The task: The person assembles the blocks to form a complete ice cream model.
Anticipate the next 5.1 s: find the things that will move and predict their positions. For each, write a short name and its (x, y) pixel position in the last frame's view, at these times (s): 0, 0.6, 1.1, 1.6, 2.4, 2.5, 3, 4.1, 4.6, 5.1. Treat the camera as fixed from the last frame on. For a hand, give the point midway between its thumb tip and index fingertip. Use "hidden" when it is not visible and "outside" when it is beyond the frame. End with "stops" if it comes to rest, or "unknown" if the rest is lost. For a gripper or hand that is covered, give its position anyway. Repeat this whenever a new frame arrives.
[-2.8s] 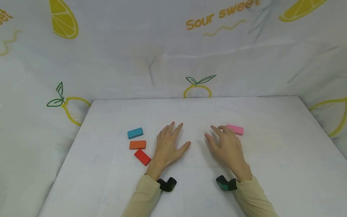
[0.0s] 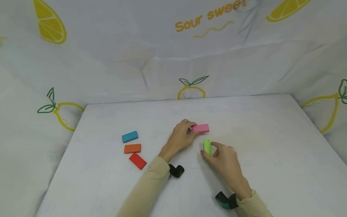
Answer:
lime green block: (208, 149) (194, 153) (186, 156) (186, 156) (185, 157) stops
pink block: (201, 128) (190, 135) (184, 140) (183, 141) stops
left hand: (202, 129) (191, 136) (186, 141) (184, 143) stops
right hand: (210, 150) (196, 154) (188, 158) (187, 159) (187, 155) (187, 155) (186, 156) (192, 141) (190, 142) (190, 144)

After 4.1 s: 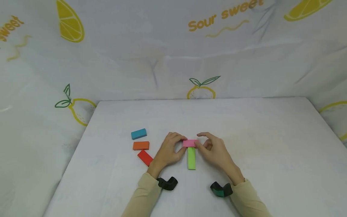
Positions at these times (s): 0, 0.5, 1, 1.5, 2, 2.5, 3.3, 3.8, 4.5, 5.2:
red block: (145, 158) (145, 158) (145, 158) (145, 158) (145, 158) (145, 158) (146, 158) (148, 151) (162, 135) (177, 131)
left hand: (191, 144) (190, 144) (190, 144) (190, 144) (175, 145) (149, 153) (146, 157) (150, 153) (163, 137) (179, 133)

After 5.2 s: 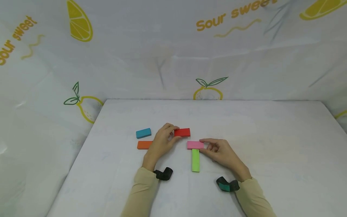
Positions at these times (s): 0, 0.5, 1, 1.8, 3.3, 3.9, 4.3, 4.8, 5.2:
red block: (182, 133) (180, 136) (181, 137) (181, 138) (185, 137) (185, 137) (186, 138) (188, 137) (191, 138)

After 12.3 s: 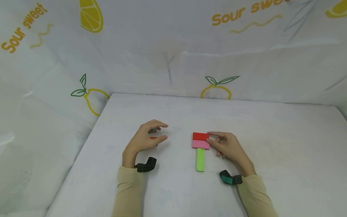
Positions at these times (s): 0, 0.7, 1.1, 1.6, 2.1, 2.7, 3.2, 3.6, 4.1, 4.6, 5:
orange block: (153, 139) (153, 139) (153, 139) (153, 139) (149, 141) (149, 141) (149, 141) (149, 140) (157, 136) (162, 131) (168, 130)
left hand: (170, 134) (159, 136) (154, 140) (153, 142) (152, 143) (152, 142) (153, 142) (154, 142) (161, 138) (166, 134) (172, 131)

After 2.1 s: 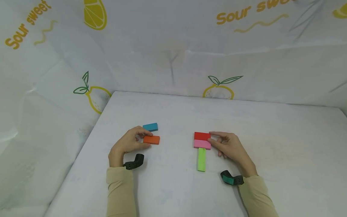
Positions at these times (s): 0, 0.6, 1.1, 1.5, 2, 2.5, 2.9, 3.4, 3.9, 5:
orange block: (151, 140) (151, 140) (151, 140) (152, 139) (159, 135) (164, 130) (170, 129) (177, 128) (180, 127) (185, 126)
left hand: (154, 142) (153, 141) (154, 141) (155, 141) (163, 137) (168, 133) (174, 130) (181, 128) (184, 128) (189, 127)

